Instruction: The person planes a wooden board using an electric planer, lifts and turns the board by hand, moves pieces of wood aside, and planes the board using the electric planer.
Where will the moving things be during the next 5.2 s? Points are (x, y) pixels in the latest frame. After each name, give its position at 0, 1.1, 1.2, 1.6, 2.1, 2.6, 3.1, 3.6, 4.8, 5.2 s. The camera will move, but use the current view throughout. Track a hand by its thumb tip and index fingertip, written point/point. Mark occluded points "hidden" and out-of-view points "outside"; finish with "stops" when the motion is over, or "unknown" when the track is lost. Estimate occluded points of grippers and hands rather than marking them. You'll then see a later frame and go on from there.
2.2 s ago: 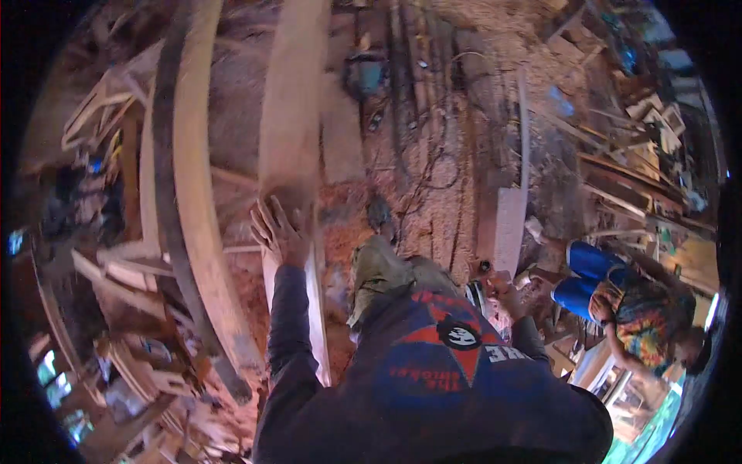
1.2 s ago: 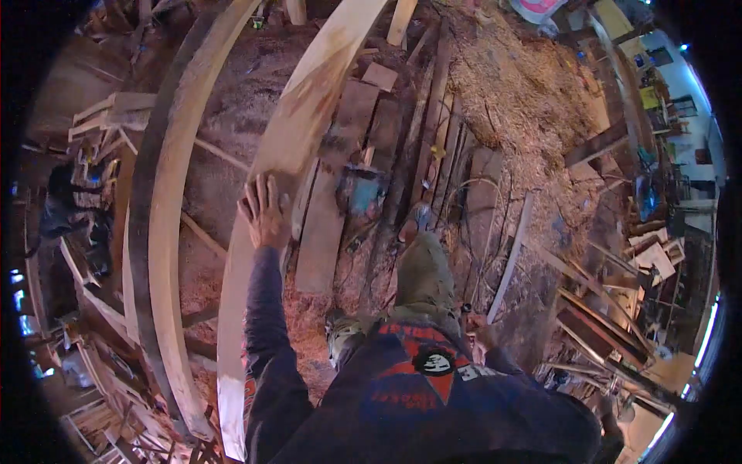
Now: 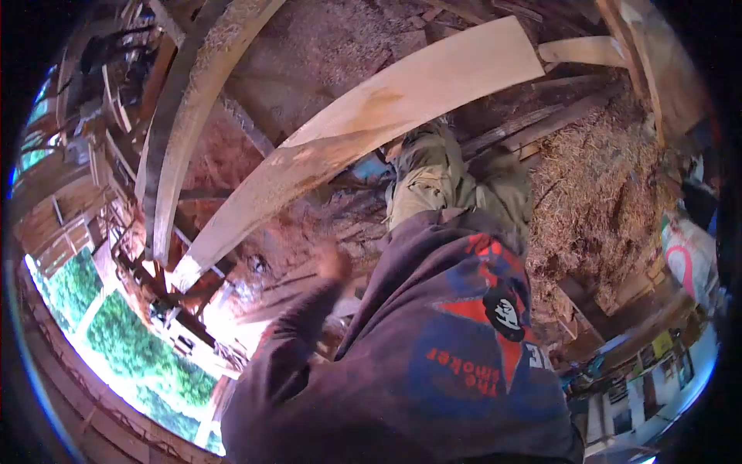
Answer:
orange electric planer: hidden hidden hidden (455, 239) (521, 17) (598, 5) (568, 21) (529, 37) (532, 62) (554, 36)
left hand: (333, 248)/(318, 239) (517, 213)/(506, 204) (513, 211)/(502, 202) (480, 265)/(466, 262) (591, 70)/(567, 58) (428, 103)/(434, 98) (436, 134)/(445, 116) (493, 132)/(486, 145) (527, 123)/(515, 123) (541, 102)/(529, 102)
right hand: (539, 287)/(540, 286) (610, 112)/(612, 110) (598, 63)/(598, 62) (583, 150)/(555, 132) (567, 42)/(535, 21) (624, 22)/(608, 3) (602, 33)/(591, 20) (559, 39)/(550, 32) (544, 61)/(521, 55) (590, 46)/(570, 35)

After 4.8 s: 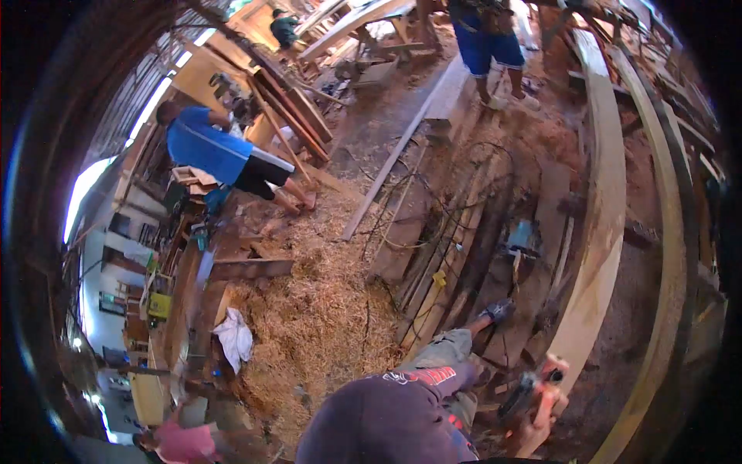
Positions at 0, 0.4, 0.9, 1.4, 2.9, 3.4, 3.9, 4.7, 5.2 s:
orange electric planer: (538, 392) (514, 428) (544, 388) (576, 329) (555, 367) (591, 278) (566, 346) (575, 328) (597, 232)
black power cord: hidden hidden (467, 387) hidden (451, 381) (461, 356) (438, 353) (445, 367) (477, 316)
left hand: (465, 357)/(471, 349) (457, 381)/(464, 372) (482, 366)/(494, 352) (476, 391)/(490, 380) (450, 343)/(463, 338) (460, 325)/(467, 316) (446, 317)/(444, 309) (448, 327)/(447, 318) (444, 307)/(444, 299)
right hand: (535, 400)/(545, 389) (492, 447)/(505, 440) (526, 409)/(533, 407) (565, 344)/(568, 345) (543, 382)/(545, 386) (587, 281)/(589, 285) (559, 348)/(566, 338) (567, 342)/(569, 343) (597, 225)/(603, 231)

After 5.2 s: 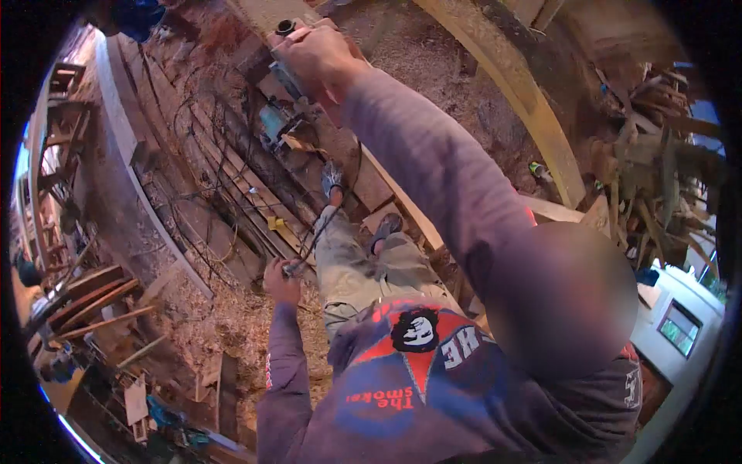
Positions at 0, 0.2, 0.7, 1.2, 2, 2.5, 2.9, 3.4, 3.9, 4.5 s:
orange electric planer: (301, 64) (360, 131) (455, 227) (351, 80) (460, 233) (386, 123) (341, 51) (493, 229) (447, 145) (352, 41)
black power cord: (319, 232) (328, 281) (388, 291) (325, 270) (389, 285) (371, 263) (321, 221) (418, 290) (375, 261) (319, 215)
left hand: (294, 265)/(286, 261) (296, 272)/(289, 271) (340, 262)/(330, 255) (302, 259)/(293, 257) (342, 259)/(332, 256) (305, 247)/(298, 246) (286, 258)/(279, 257) (369, 262)/(359, 255) (327, 229)/(316, 227) (282, 228)/(272, 227)
right hand: (292, 60)/(307, 54) (351, 126)/(356, 112) (462, 252)/(465, 236) (346, 76)/(344, 71) (466, 260)/(468, 242) (397, 139)/(397, 130) (323, 39)/(331, 53) (499, 249)/(500, 241) (455, 172)/(456, 166) (330, 27)/(337, 33)

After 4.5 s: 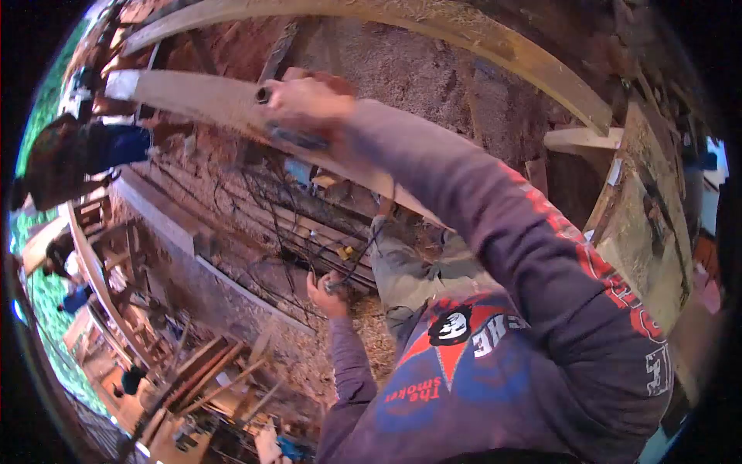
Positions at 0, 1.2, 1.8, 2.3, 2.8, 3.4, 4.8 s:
orange electric planer: (296, 110) (269, 157) (482, 256) (325, 188) (387, 217) (415, 221) (394, 202)
black power cord: (365, 249) (389, 230) (443, 293) (411, 287) (419, 295) (435, 297) (394, 296)
left hand: (337, 274)/(330, 275) (355, 293)/(352, 294) (394, 285)/(389, 287) (356, 290)/(356, 294) (366, 297)/(363, 297) (366, 293)/(362, 293) (360, 283)/(357, 281)
right hand: (267, 116)/(281, 109) (255, 159)/(269, 146) (491, 282)/(496, 265) (325, 198)/(327, 183) (390, 223)/(382, 211) (430, 245)/(434, 228) (397, 206)/(388, 193)

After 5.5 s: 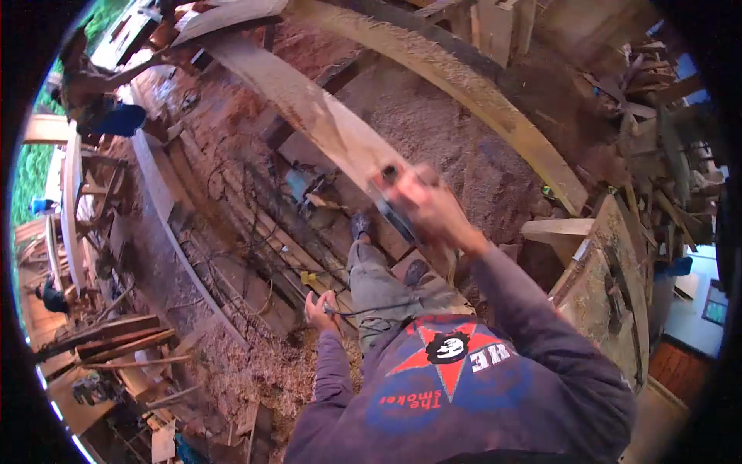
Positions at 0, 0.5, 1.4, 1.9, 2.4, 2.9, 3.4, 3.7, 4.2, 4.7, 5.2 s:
orange electric planer: (403, 200) (427, 205) (447, 231) (392, 171) (335, 124) (432, 244) (308, 139) (373, 203) (427, 275) (438, 266) (445, 261)
black power cord: (377, 309) (395, 301) (402, 309) (364, 290) (374, 229) (403, 299) (391, 295) (384, 293) (409, 304) (432, 313) (428, 314)
left hand: (330, 294)/(325, 293) (342, 274)/(335, 272) (355, 286)/(349, 282) (331, 281)/(326, 279) (335, 292)/(330, 289) (362, 301)/(360, 295) (349, 307)/(342, 305) (370, 316)/(367, 315) (379, 327)/(378, 323) (381, 327)/(381, 321) (383, 324)/(383, 317)
right hand: (402, 200)/(402, 193) (436, 223)/(435, 211) (448, 237)/(448, 230) (402, 178)/(399, 167) (340, 112)/(329, 110) (444, 265)/(442, 249) (289, 126)/(286, 130) (339, 201)/(340, 204) (421, 285)/(423, 265) (441, 274)/(453, 262) (449, 276)/(457, 263)

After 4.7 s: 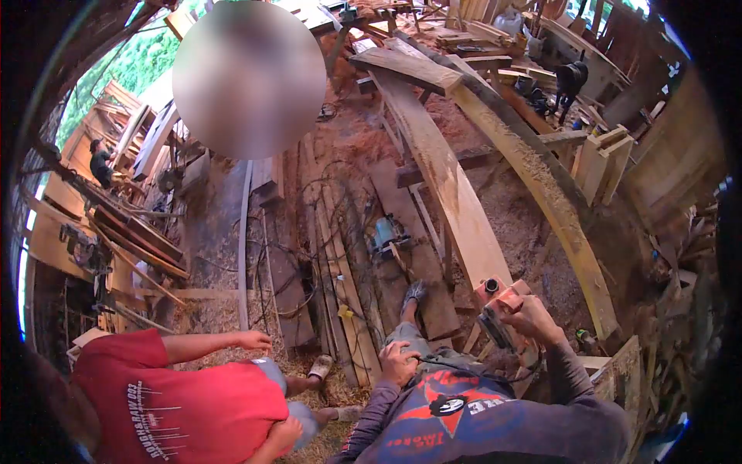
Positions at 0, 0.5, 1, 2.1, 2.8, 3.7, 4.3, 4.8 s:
orange electric planer: (501, 310) (507, 309) (546, 324) (539, 231) (550, 279) (563, 301) stops
short wide wooden board: (408, 68) (408, 68) (408, 68) (411, 68) (427, 127) (433, 172) (412, 194) (460, 187)
left hand: (414, 360)/(418, 355) (420, 357)/(422, 351) (453, 215)/(449, 206) (441, 76)/(438, 91) (428, 172)/(432, 179) (445, 239)/(443, 236) (386, 252)/(375, 244) (448, 254)/(429, 219)
right hand: (502, 314)/(512, 312) (506, 320)/(513, 316) (551, 330)/(553, 326) (544, 239)/(552, 235) (557, 291)/(562, 283) (570, 309)/(569, 299) (570, 316)/(567, 303) (571, 318)/(570, 309)

